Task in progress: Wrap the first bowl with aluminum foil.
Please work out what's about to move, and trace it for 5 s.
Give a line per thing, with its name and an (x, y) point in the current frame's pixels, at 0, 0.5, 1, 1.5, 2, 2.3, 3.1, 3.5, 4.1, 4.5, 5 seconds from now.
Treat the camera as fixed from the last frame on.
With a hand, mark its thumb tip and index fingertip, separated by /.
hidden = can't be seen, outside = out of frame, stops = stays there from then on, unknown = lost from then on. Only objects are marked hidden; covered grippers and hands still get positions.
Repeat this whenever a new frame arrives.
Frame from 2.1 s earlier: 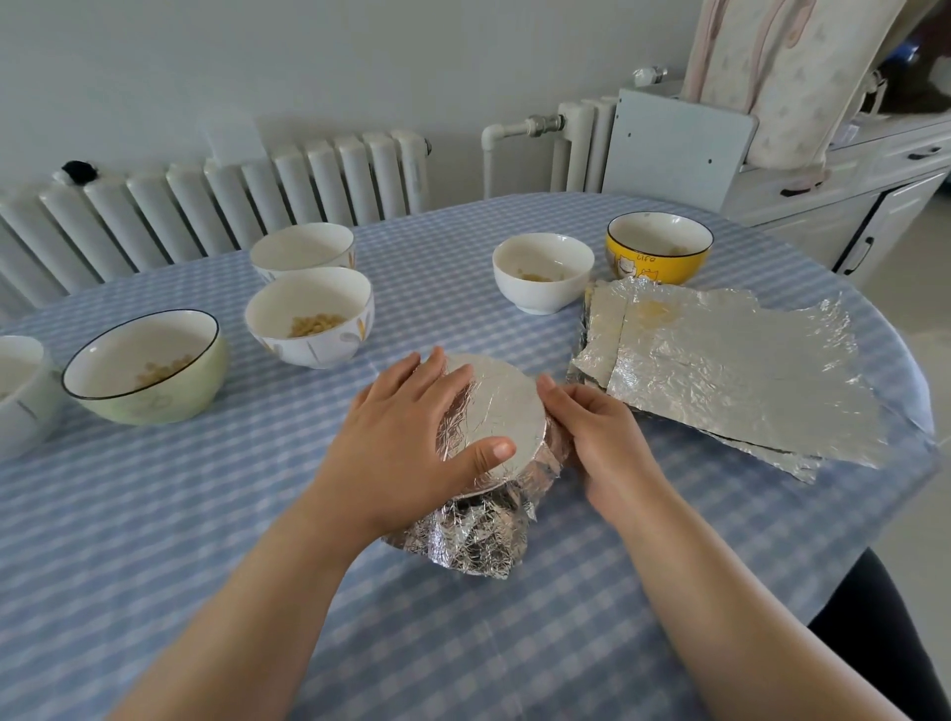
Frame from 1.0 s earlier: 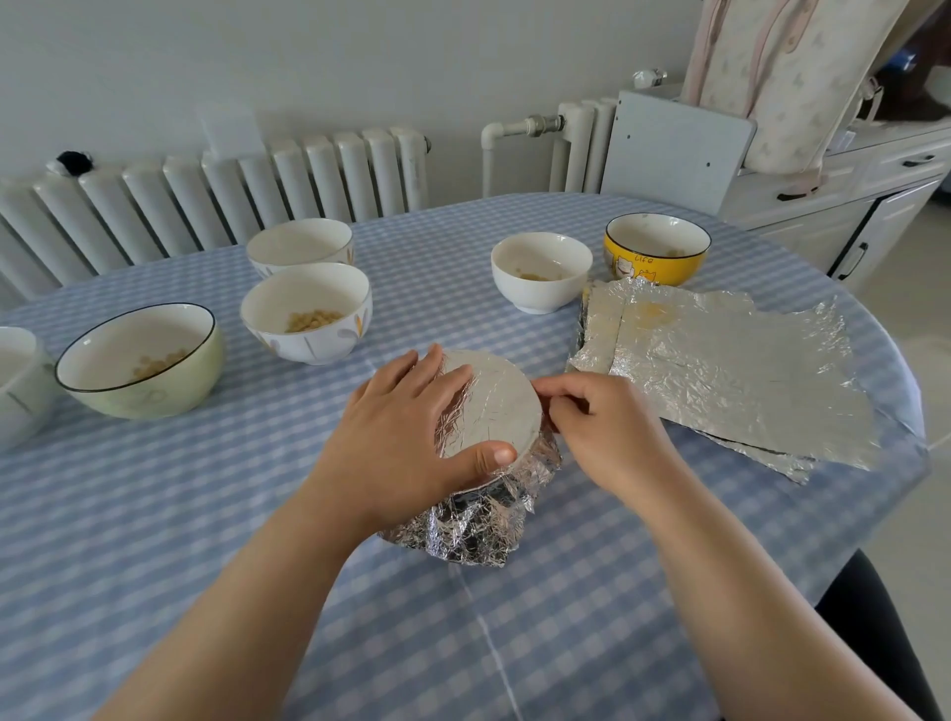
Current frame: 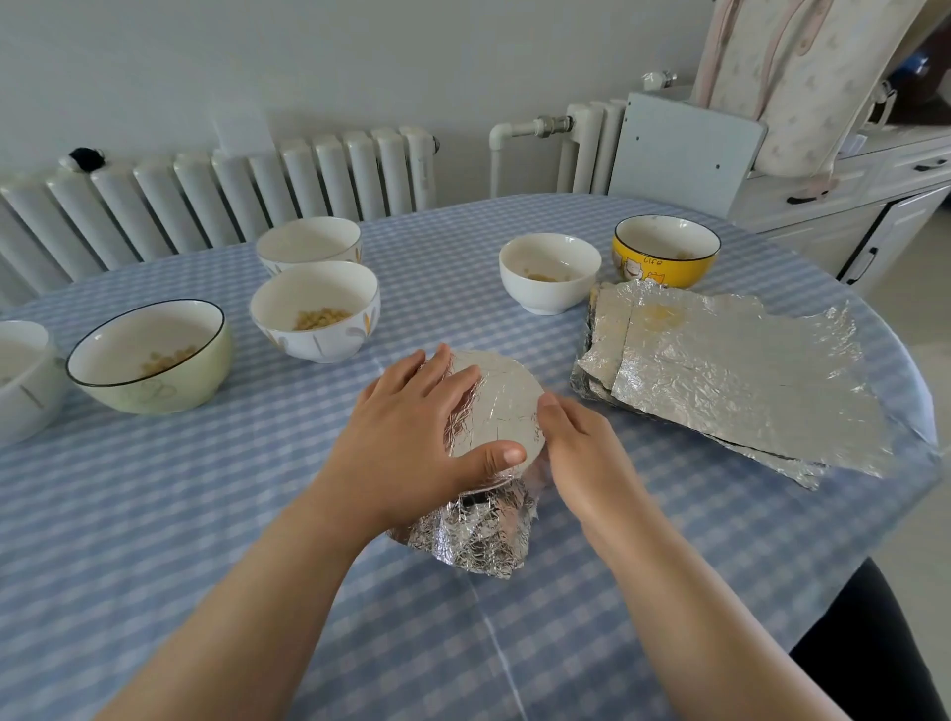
left hand: (518, 449)/(478, 356) (519, 422)/(453, 353) (521, 425)/(453, 357) (523, 426)/(454, 356) (523, 425)/(454, 357) (521, 423)/(456, 359) (473, 402)/(414, 352) (492, 425)/(448, 336) (503, 464)/(452, 346) stops
right hand: (539, 390)/(516, 430) (526, 367)/(517, 402) (527, 375)/(523, 401) (528, 389)/(522, 374) (552, 388)/(514, 373) (537, 393)/(523, 409) (510, 380)/(511, 422) (511, 382)/(501, 406) (522, 384)/(534, 421) (516, 398)/(514, 401) (548, 374)/(529, 386)

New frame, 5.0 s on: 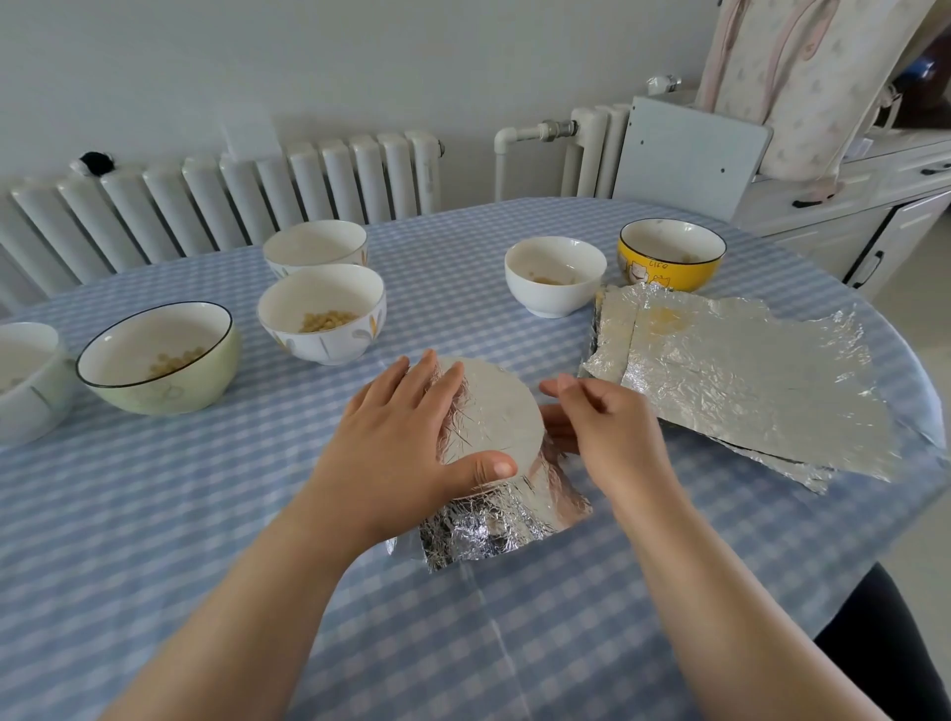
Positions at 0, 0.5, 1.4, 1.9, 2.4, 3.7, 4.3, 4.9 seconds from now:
left hand: (508, 464)/(460, 351) (512, 451)/(456, 352) (535, 471)/(450, 359) (537, 472)/(453, 360) (536, 471)/(454, 362) (538, 471)/(451, 362) (507, 516)/(469, 369) (524, 484)/(449, 358)
right hand: (555, 377)/(535, 389) (528, 395)/(525, 427) (533, 382)/(525, 413) (525, 397)/(517, 399) (547, 410)/(518, 394) (533, 436)/(527, 419) (531, 427)/(530, 421) (532, 396)/(521, 410)

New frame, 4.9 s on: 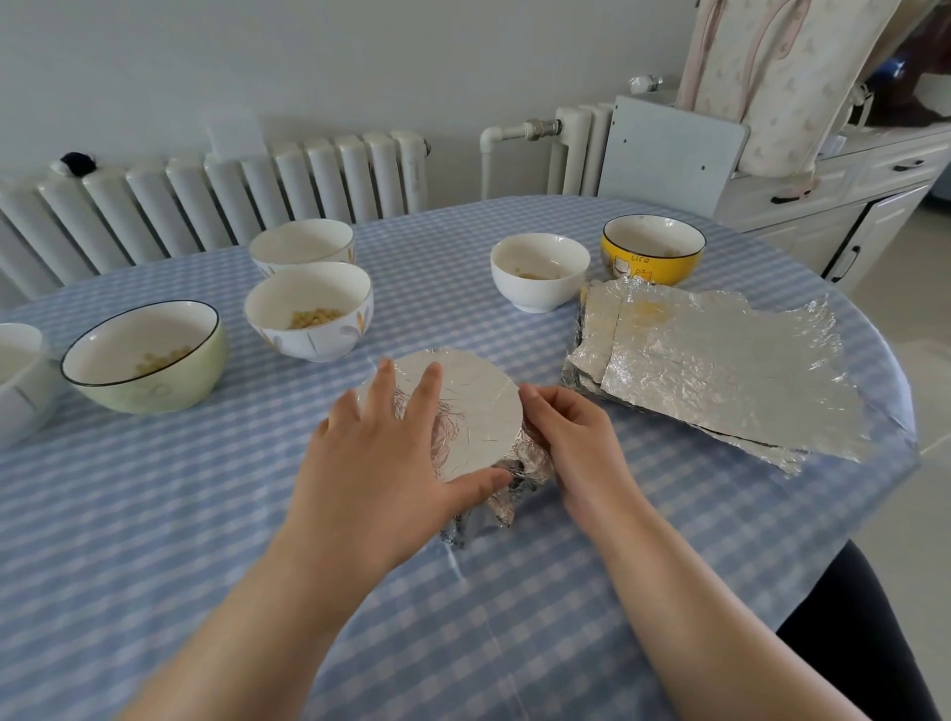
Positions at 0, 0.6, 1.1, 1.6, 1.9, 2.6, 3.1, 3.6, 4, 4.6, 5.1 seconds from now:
left hand: (508, 470)/(435, 351) (503, 447)/(411, 333) (490, 441)/(393, 345) (487, 440)/(400, 345) (485, 442)/(401, 345) (485, 440)/(407, 350) stops
right hand: (517, 387)/(507, 402) (512, 389)/(512, 404) (510, 390)/(506, 403) (508, 396)/(505, 400) (505, 404)/(504, 398) (536, 391)/(511, 418) (518, 435)/(508, 415) (514, 432)/(506, 422) (525, 454)/(485, 421) (516, 388)/(484, 377) (508, 393)/(473, 392)

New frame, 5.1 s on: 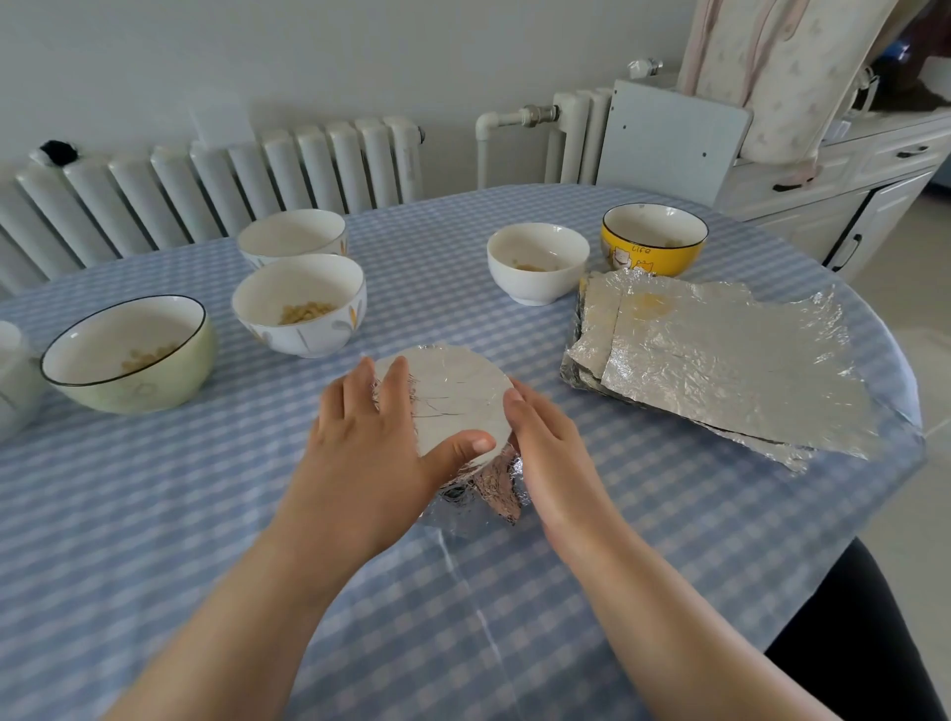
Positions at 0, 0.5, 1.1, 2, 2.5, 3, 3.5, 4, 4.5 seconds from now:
left hand: (484, 434)/(401, 348) (479, 428)/(414, 359) (470, 423)/(407, 348) (487, 427)/(434, 333) (488, 437)/(437, 342) stops
right hand: (506, 391)/(469, 390) (533, 398)/(505, 394) (475, 430)/(491, 400) (531, 351)/(519, 390) (520, 385)/(507, 394) (516, 373)/(514, 398) (511, 387)/(503, 386) (549, 381)/(522, 392) (522, 407)/(513, 417)

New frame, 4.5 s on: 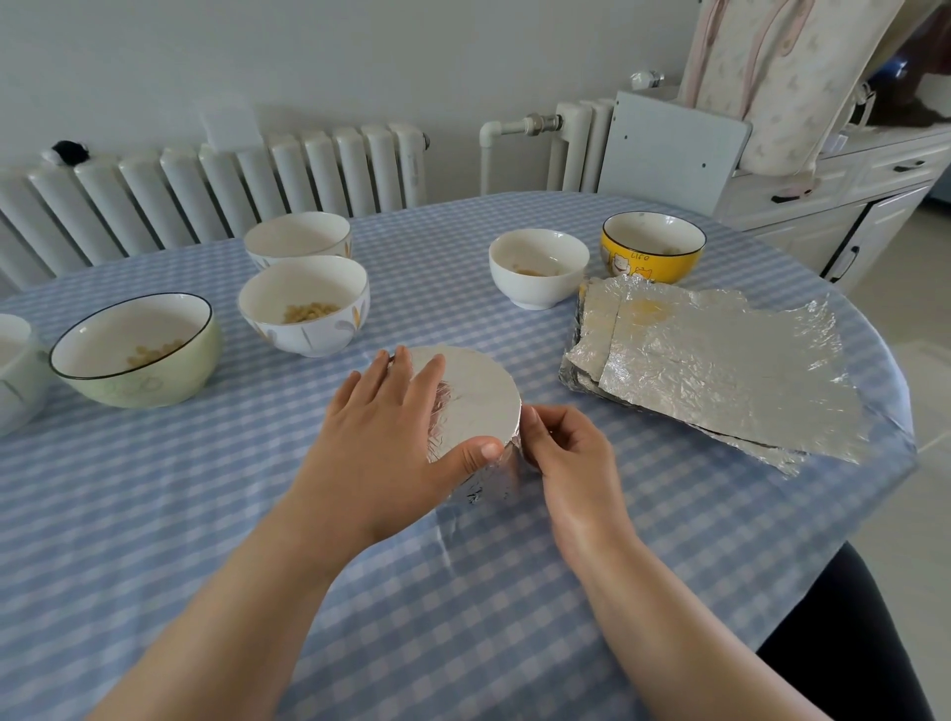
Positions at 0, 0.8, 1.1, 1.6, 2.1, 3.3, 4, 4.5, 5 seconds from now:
left hand: (494, 444)/(439, 343) (496, 444)/(442, 345) (496, 443)/(442, 346) (500, 444)/(442, 348) (497, 436)/(436, 348) (510, 427)/(410, 350) (515, 431)/(414, 354) (513, 427)/(418, 354) (475, 435)/(399, 337)
right hand: (521, 407)/(511, 416) (521, 395)/(510, 413) (519, 393)/(510, 412) (518, 405)/(510, 400) (521, 407)/(504, 414) (518, 406)/(507, 404) (521, 391)/(511, 408) (520, 385)/(510, 404) (523, 389)/(515, 391)

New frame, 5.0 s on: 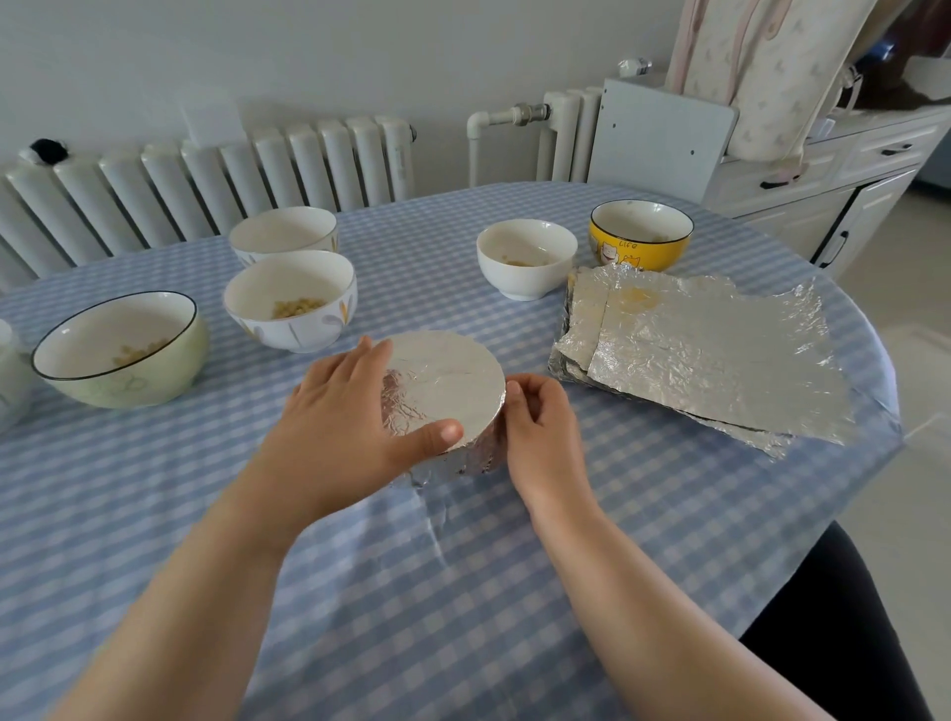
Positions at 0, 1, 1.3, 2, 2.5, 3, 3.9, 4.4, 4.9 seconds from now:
left hand: (461, 426)/(386, 330) (455, 397)/(406, 326) (455, 396)/(404, 329) (458, 401)/(400, 329) (462, 402)/(403, 331) (462, 401)/(406, 338) (443, 391)/(397, 335) (420, 366)/(384, 331) (430, 383)/(387, 343)
right hand: (512, 380)/(504, 382) (478, 354)/(471, 363) (484, 354)/(476, 358) (502, 353)/(493, 394) (485, 343)/(475, 401) (471, 349)/(449, 389) (482, 357)/(438, 348) (485, 345)/(454, 365) (509, 364)/(488, 399)

